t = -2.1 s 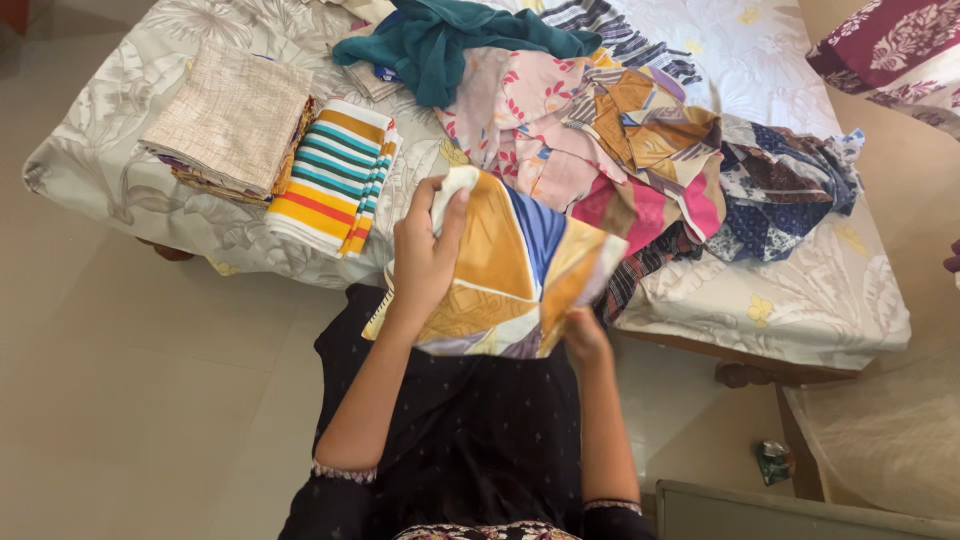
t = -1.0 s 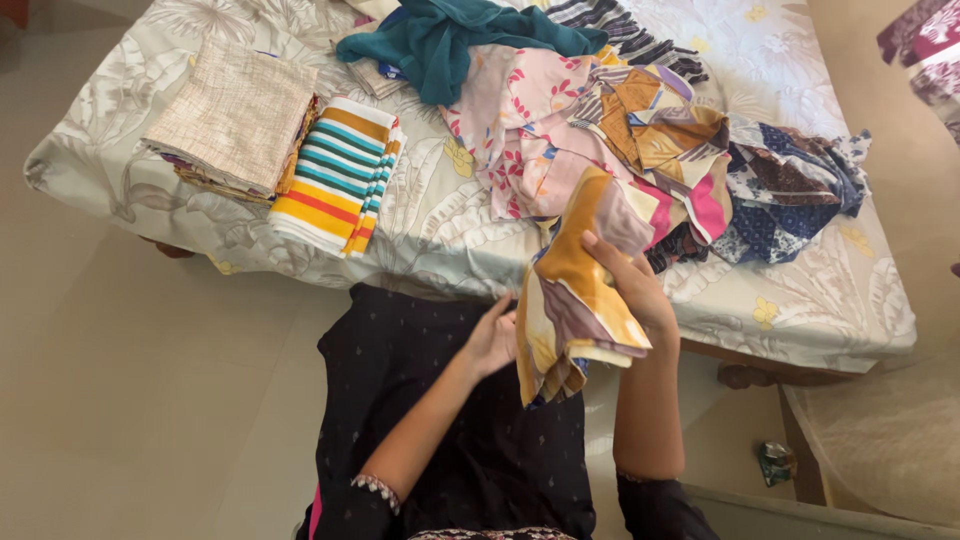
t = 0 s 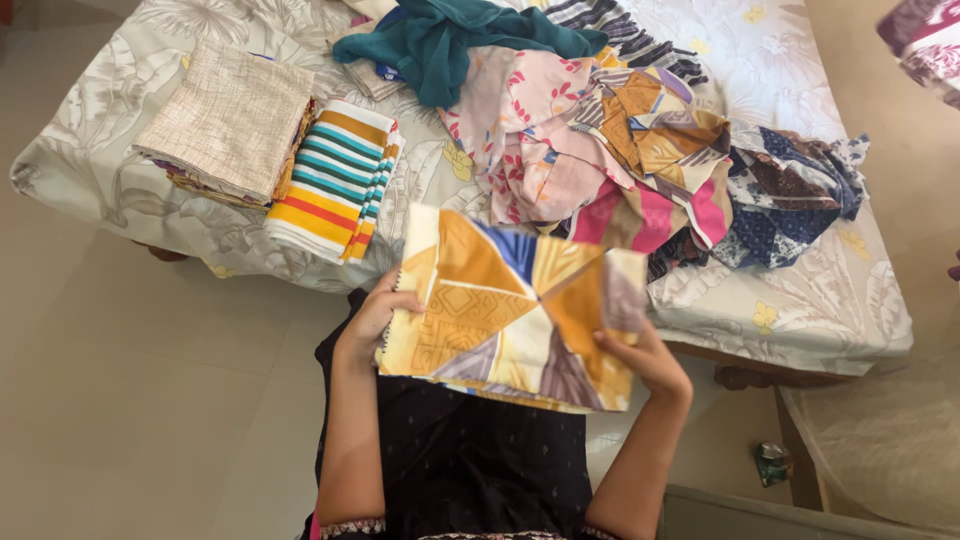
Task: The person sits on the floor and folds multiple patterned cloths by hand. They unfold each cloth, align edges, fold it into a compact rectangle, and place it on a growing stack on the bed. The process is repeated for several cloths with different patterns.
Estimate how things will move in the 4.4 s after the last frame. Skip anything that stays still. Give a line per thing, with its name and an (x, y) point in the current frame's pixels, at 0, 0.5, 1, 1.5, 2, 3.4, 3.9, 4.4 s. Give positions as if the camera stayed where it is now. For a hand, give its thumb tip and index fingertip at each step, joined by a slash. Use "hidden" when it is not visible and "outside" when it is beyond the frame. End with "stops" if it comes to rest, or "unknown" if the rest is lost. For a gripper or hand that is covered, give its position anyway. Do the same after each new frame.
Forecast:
mustard, blue and cream geometric cloth: (513, 309) (538, 330) (531, 322) (529, 315) (528, 296) (534, 349) (529, 321) (513, 334)
left hand: (417, 308)/(427, 260) (492, 327)/(501, 264) (520, 325)/(530, 266) (513, 318)/(521, 258) (528, 297)/(513, 254) (488, 319)/(502, 306) (514, 325)/(508, 308) (501, 307)/(493, 290)
right hand: (599, 335)/(614, 302) (561, 332)/(570, 292) (525, 327)/(548, 270) (519, 336)/(542, 270) (500, 362)/(523, 276) (576, 329)/(569, 321) (549, 338)/(552, 326) (512, 374)/(519, 330)

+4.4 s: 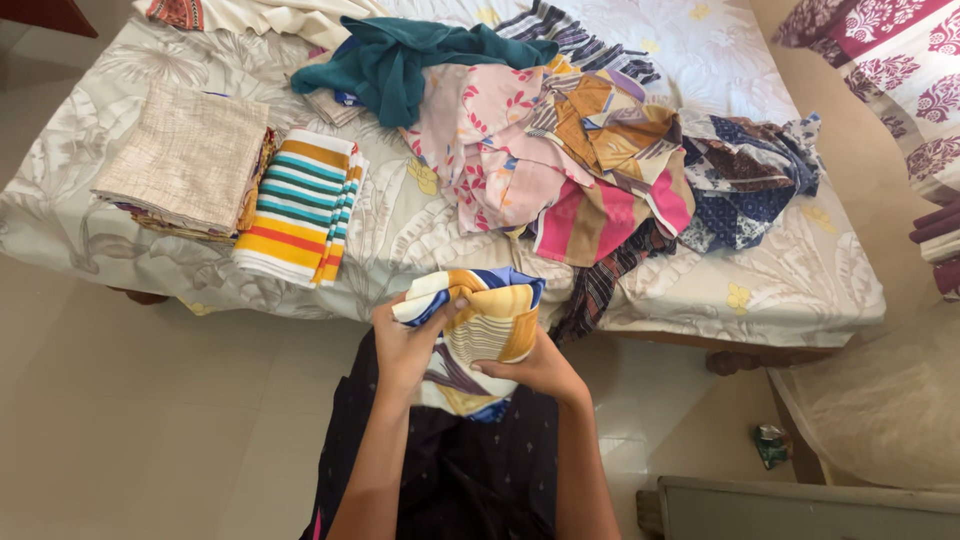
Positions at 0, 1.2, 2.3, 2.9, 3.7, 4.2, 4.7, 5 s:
mustard, blue and cream geometric cloth: (477, 330) (477, 341) (484, 276) (491, 281) (481, 302) (500, 268) (500, 277) (440, 260)
left hand: (460, 304)/(453, 289) (450, 330)/(430, 288) (447, 235)/(439, 240) (431, 261)/(419, 258) (466, 307)/(467, 292) (449, 279)/(453, 273) (463, 294)/(439, 261) (423, 288)/(388, 259)
right hand: (480, 370)/(485, 327) (519, 355)/(517, 329) (533, 281)/(520, 279) (537, 249)/(542, 242) (497, 255)/(494, 226) (543, 217)/(539, 207) (563, 225)/(548, 231) (554, 235)/(497, 228)

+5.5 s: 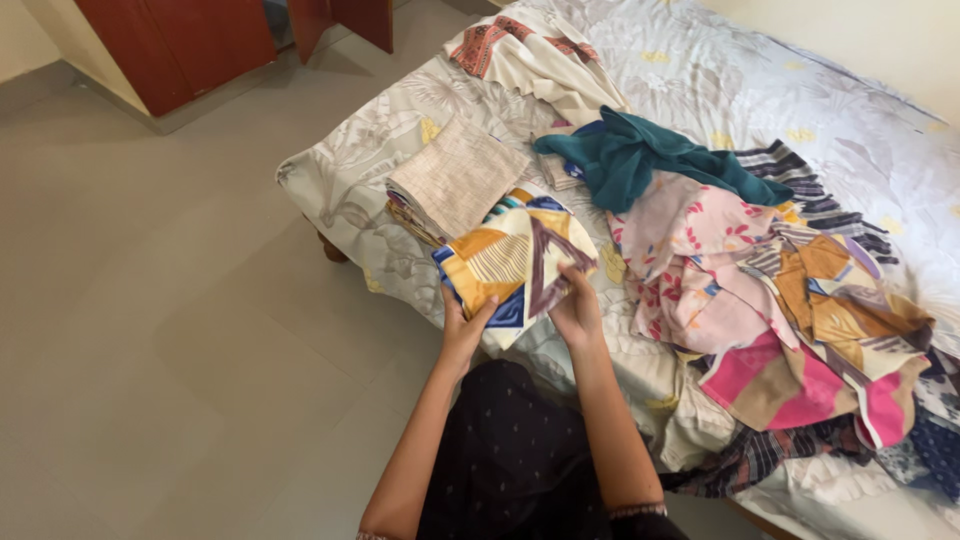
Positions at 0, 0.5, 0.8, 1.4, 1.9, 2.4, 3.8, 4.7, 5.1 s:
mustard, blue and cream geometric cloth: (513, 266) (462, 186) (448, 160) (448, 167) (444, 167) (448, 160) stops
mustard, blue and cream geometric cloth: (834, 307) (834, 307) (834, 307) (834, 307) (834, 307) (834, 307) (792, 285) (780, 290) (729, 321)
left hand: (494, 299)/(465, 269) (453, 226)/(418, 199) (441, 200)/(399, 177) (439, 200)/(400, 175) (440, 205)/(371, 178) (475, 238)/(419, 204) (619, 367)/(609, 327) (639, 379)/(628, 342) (671, 361)/(671, 335)
right hand: (567, 267)/(563, 258) (506, 171)/(497, 164) (473, 145)/(479, 130) (479, 158)/(505, 124) (484, 171)/(515, 138) (558, 247)/(575, 225) (763, 305)/(790, 299) (727, 324)/(753, 310) (696, 356)/(702, 349)

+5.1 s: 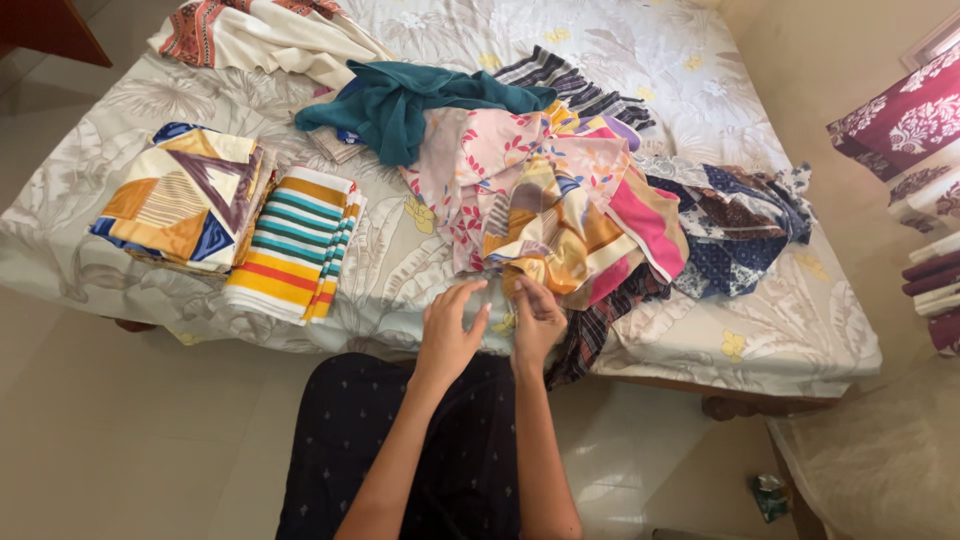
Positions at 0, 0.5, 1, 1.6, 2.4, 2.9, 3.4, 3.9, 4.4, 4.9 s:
mustard, blue and cream geometric cloth: (552, 233) (530, 246) (520, 250) (507, 273) (491, 288) (468, 284) (467, 286) (469, 290) (467, 299) (470, 298)
left hand: (488, 310)/(481, 284) (481, 326)/(479, 299) (450, 325)/(472, 304) (437, 324)/(458, 301) (393, 320)/(400, 297) (471, 296)/(450, 267) (429, 273)/(431, 269) (449, 295)/(453, 292) (434, 289)/(439, 290) (386, 280)/(399, 282)
right hand: (518, 288)/(521, 279) (482, 301)/(493, 278) (480, 306)/(498, 284) (518, 310)/(529, 305) (559, 287)/(566, 283) (449, 334)/(457, 278) (439, 355)/(429, 331) (473, 327)/(479, 310) (536, 332)/(533, 321) (573, 319)/(571, 307)

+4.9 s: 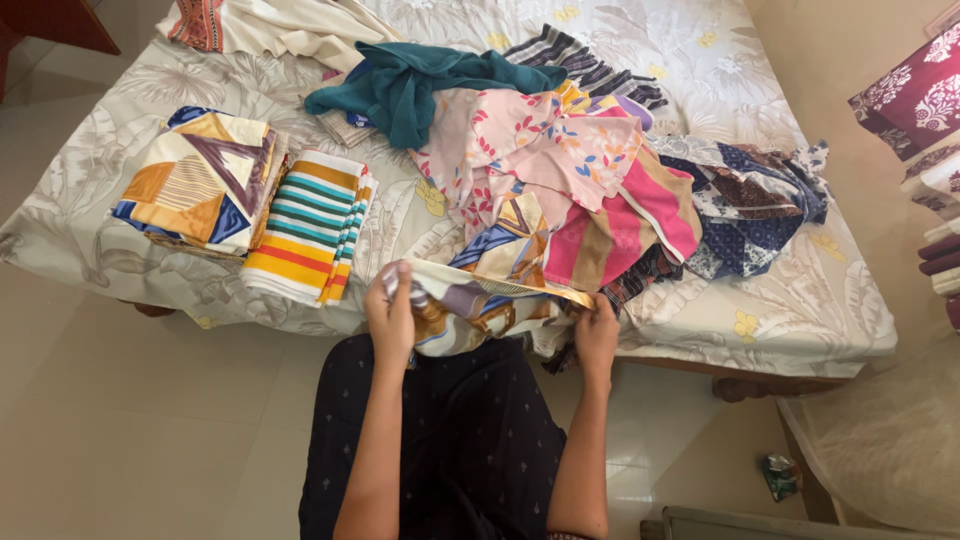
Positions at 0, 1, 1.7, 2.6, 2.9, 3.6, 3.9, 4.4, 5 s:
mustard, blue and cream geometric cloth: (487, 285) (464, 292) (466, 302) (433, 276) (435, 259) (444, 240) (447, 239) (467, 252) (509, 301)
left hand: (404, 267)/(416, 270) (469, 302)/(484, 273) (485, 332)/(488, 284) (376, 193)/(382, 172) (322, 162)/(329, 132) (256, 89)/(253, 103) (247, 95)/(242, 99) (322, 129)/(305, 142) (339, 200)/(353, 199)
right hand: (587, 306)/(586, 295) (491, 325)/(500, 293) (501, 301)/(499, 291) (546, 288)/(550, 281) (606, 267)/(608, 259) (675, 246)/(673, 240) (702, 243)/(701, 234) (712, 236)/(706, 232) (684, 257)/(739, 330)

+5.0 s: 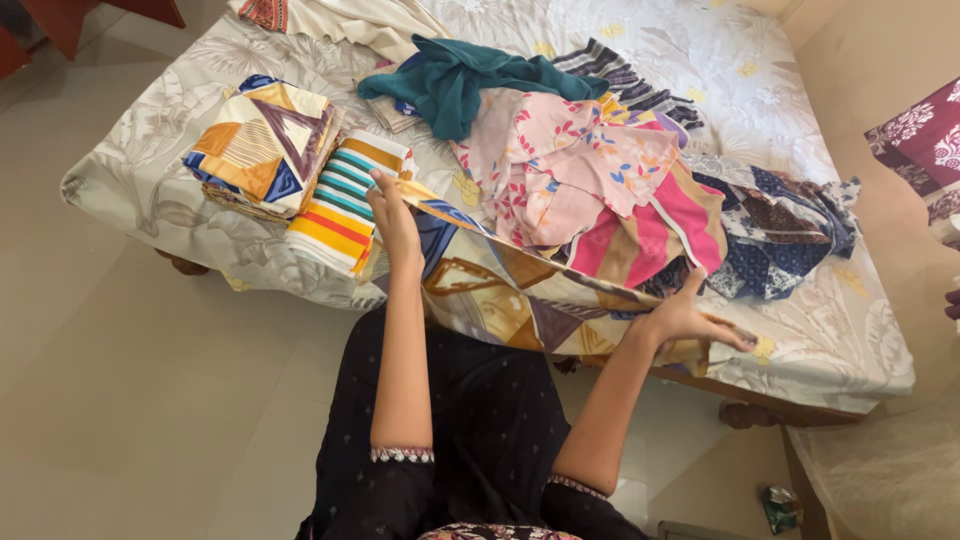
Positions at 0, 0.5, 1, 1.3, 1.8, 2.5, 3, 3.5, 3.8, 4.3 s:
mustard, blue and cream geometric cloth: (533, 293) (536, 318) (519, 328) (507, 324) (507, 337) (506, 345) (505, 338) (508, 332) stops
left hand: (383, 178)/(394, 180) (433, 216)/(385, 196) (503, 233)/(504, 223) (515, 244)/(519, 235) (513, 237)/(518, 242) (510, 240)/(521, 241) (518, 244)/(531, 248) (530, 252)/(542, 258) (536, 258)/(547, 262) (552, 260)/(551, 251)
right hand: (707, 268)/(756, 346) (654, 297)/(699, 267) (568, 257)/(573, 242) (526, 263)/(546, 236) (523, 260)/(525, 256) (512, 278)/(519, 240) (529, 262)/(535, 244) (542, 260)/(548, 249) (550, 263)/(556, 253) (566, 261)/(573, 251)

